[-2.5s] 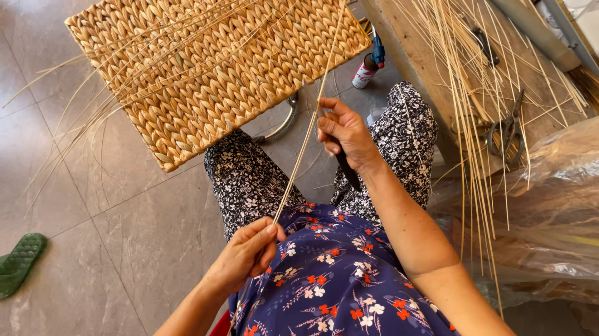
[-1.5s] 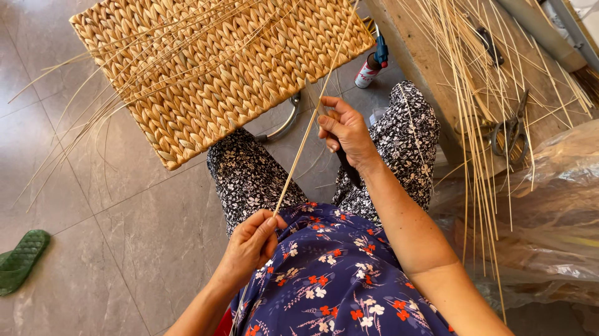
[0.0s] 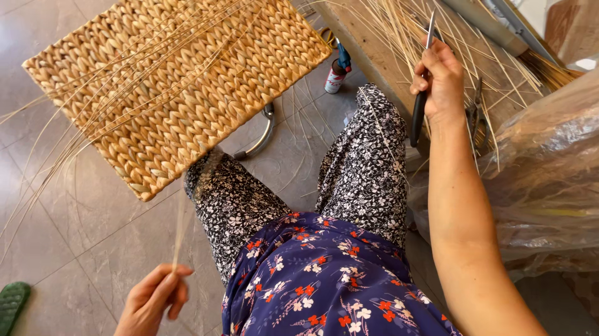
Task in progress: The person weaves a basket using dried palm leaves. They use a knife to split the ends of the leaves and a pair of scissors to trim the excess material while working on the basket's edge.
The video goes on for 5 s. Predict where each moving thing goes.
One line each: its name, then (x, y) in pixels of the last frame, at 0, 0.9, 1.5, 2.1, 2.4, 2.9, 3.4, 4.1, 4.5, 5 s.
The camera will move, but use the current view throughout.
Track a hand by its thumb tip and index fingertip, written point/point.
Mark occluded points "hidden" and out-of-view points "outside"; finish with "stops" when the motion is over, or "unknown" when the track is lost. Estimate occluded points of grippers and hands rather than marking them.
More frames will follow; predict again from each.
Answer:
black-handled knife: (423, 79) (272, 173) (312, 157) (306, 151) (327, 139) (387, 158) (454, 128) (463, 94) (472, 99) (446, 89)
single thin dried palm strip: (182, 201) (257, 122) (207, 73) (171, 39) hidden hidden hidden hidden hidden hidden
bunch of long dried palm strips: (404, 42) (404, 42) (404, 42) (404, 42) (404, 42) (404, 42) (450, 89) (437, 32) (447, 36) (496, 9)
left hand: (170, 277)/(188, 274) (241, 235)/(255, 226) outside (174, 45)/(175, 41) (205, 55)/(202, 38) (353, 111)/(362, 90) (308, 128)/(312, 131) (293, 181)/(289, 174) (290, 181)/(289, 174) (285, 175)/(285, 166)
right hand: (421, 50)/(419, 43) (253, 183)/(244, 178) (292, 142)/(281, 138) (288, 137)/(281, 137) (315, 123)/(305, 118) (374, 134)/(364, 126) (444, 111)/(446, 104) (449, 89)/(454, 94) (453, 95)/(468, 96) (410, 80)/(420, 67)

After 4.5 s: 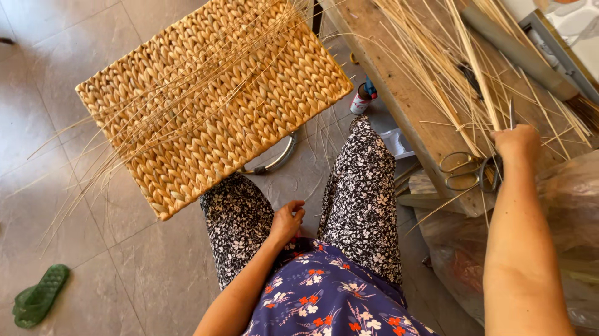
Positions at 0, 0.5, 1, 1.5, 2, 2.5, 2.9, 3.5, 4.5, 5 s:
black-handled knife: (513, 138) (482, 125) (453, 112) (458, 103) (442, 102) (447, 110) (447, 97) stops
bunch of long dried palm strips: (481, 82) (529, 92) stops
dark metal scissors: (515, 145) (515, 145) (515, 145) (515, 145) (515, 145) (515, 145) (515, 145) hidden (546, 115) hidden
left hand: (302, 210)/(302, 202) (296, 207)/(297, 196) (293, 208)/(292, 197) (293, 206)/(292, 195) (292, 206)/(292, 196) (267, 209)/(268, 197) (283, 228)/(279, 217) (288, 171)/(292, 163) (299, 193)/(304, 187) (299, 196)/(303, 190)
right hand: (491, 131)/(509, 133) (439, 115)/(452, 101) (435, 103)/(443, 92) (438, 92)/(445, 90) (428, 89)/(435, 78) (432, 100)/(441, 82) (351, 148)/(350, 132) (453, 106)/(455, 95) (539, 117)/(544, 124) unknown

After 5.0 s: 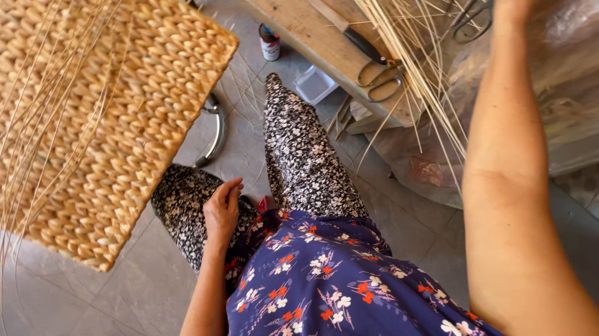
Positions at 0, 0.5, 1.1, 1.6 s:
dark metal scissors: hidden hidden (241, 171) (291, 61)
left hand: (236, 188)/(238, 180) (237, 186)/(236, 177) (257, 167)/(262, 167) (301, 50)/(302, 54)

